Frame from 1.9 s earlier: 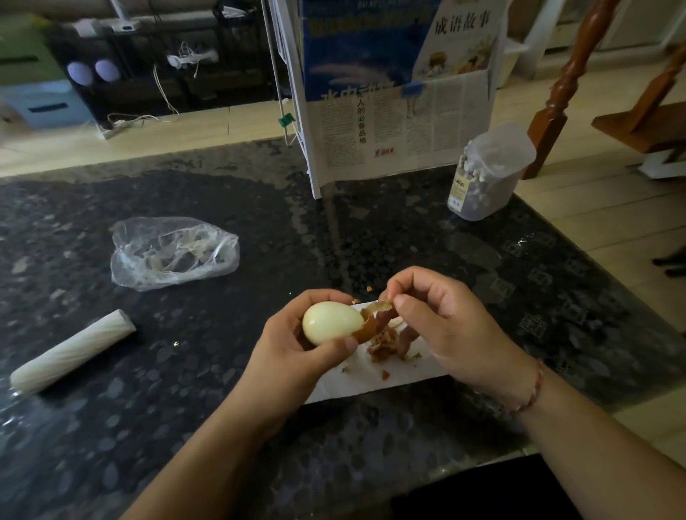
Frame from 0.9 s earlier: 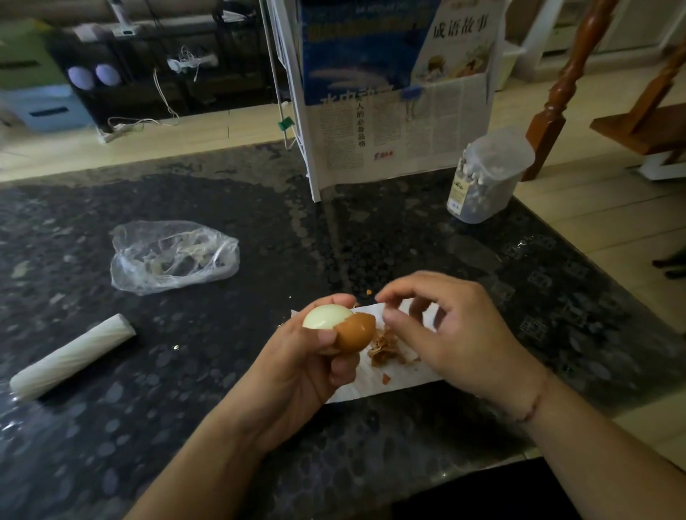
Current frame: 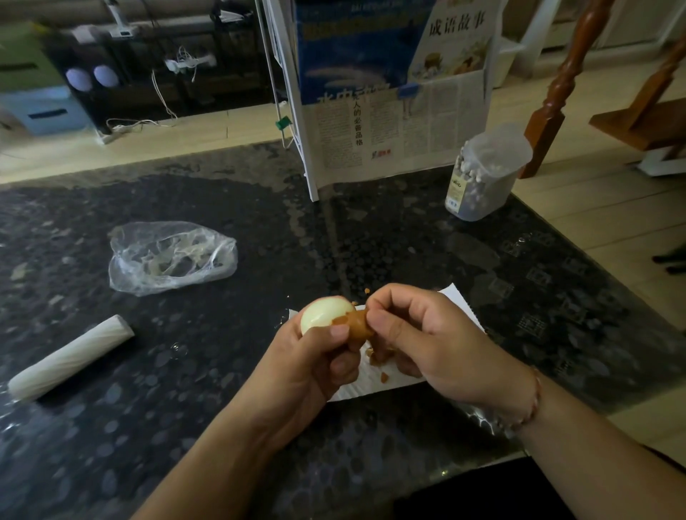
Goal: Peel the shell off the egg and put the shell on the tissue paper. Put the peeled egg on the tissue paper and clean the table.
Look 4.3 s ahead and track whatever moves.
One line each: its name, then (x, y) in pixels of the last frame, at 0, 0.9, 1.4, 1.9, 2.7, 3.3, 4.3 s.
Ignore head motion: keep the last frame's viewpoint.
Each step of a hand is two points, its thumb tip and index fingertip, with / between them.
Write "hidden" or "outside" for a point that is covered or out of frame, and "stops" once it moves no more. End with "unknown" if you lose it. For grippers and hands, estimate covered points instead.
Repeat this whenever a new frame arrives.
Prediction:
boiled egg: (329, 319) (315, 320) (316, 319) (340, 308) (353, 309) (362, 314) (336, 307)
brown eggshell pieces: (356, 326) (337, 326) (371, 306) (376, 347) stops
white tissue roll: (71, 358) (71, 358) (71, 358) (71, 358) (71, 358) (71, 358) (16, 374)
left hand: (354, 334)/(362, 319) (341, 332)/(346, 325) (303, 289)/(346, 306) (352, 331)/(338, 291) (336, 315)/(356, 296) (338, 302)/(369, 303) (145, 327)/(155, 309)
right hand: (363, 312)/(364, 329) (364, 332)/(371, 335) (373, 314)/(378, 311) (399, 302)/(380, 293) (396, 273)/(392, 314) (359, 330)/(367, 290) (314, 335)/(299, 289)

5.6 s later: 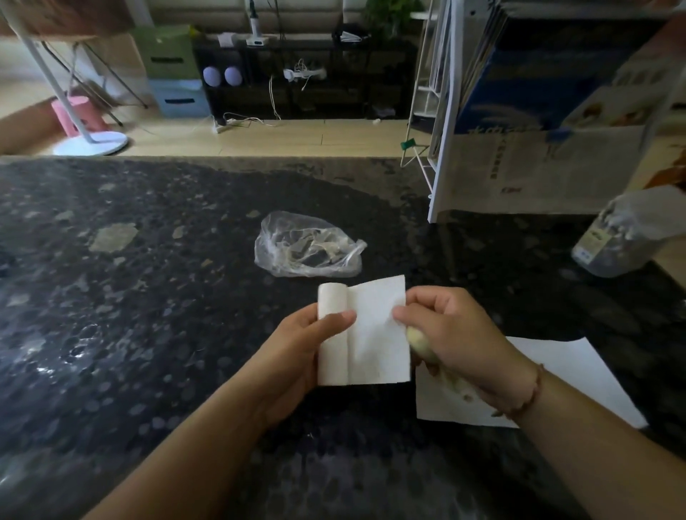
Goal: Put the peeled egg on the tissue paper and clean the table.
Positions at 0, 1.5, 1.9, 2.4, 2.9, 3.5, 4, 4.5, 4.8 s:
boiled egg: (419, 341) (430, 399) (548, 295) (575, 295) (563, 289) (548, 281) stops
white tissue roll: (333, 335) (277, 272) (285, 309) (265, 318) stops
small square tissue sheet: (379, 330) (359, 400) (489, 284) (522, 278) (517, 282) (537, 280) stops
left hand: (358, 317)/(363, 311) (290, 257)/(278, 269) (313, 315)/(294, 282) (436, 308)/(428, 283) (472, 324)/(486, 321) (479, 324)/(484, 325) (476, 377)/(486, 374) (413, 360)/(416, 351) (435, 358)/(434, 334)
right hand: (392, 308)/(403, 333) (368, 366)/(384, 392) (497, 270)/(512, 279) (543, 268)/(555, 278) (499, 252)/(509, 247) (490, 319)/(485, 314) (483, 319)/(477, 317) (528, 349)/(535, 358) (525, 361)/(526, 356)

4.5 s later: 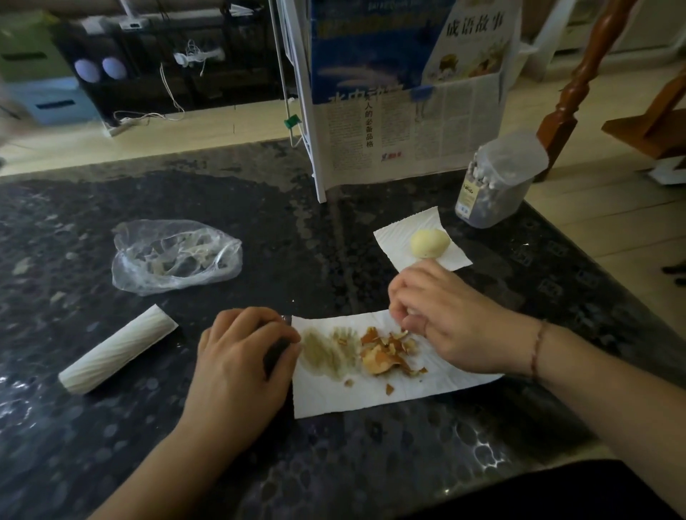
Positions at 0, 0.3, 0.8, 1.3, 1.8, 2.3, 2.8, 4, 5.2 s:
long stained tissue sheet: (388, 363) (388, 363) (395, 357) (387, 365) (400, 365) (386, 345) (367, 354) (309, 301) hidden
left hand: (293, 355)/(294, 345) (306, 351)/(301, 326) (296, 382)/(327, 337) (348, 381)/(354, 341) (385, 378)/(384, 370) (386, 356)/(379, 308) (368, 382)/(367, 333) (348, 311)/(336, 293) unknown
right hand: (400, 318)/(402, 327) (399, 331)/(400, 326) (449, 335)/(488, 343) (388, 323)/(380, 348) (389, 371)/(371, 350) (386, 379)/(392, 333) (376, 359)/(363, 348) (326, 353)/(319, 282) unknown

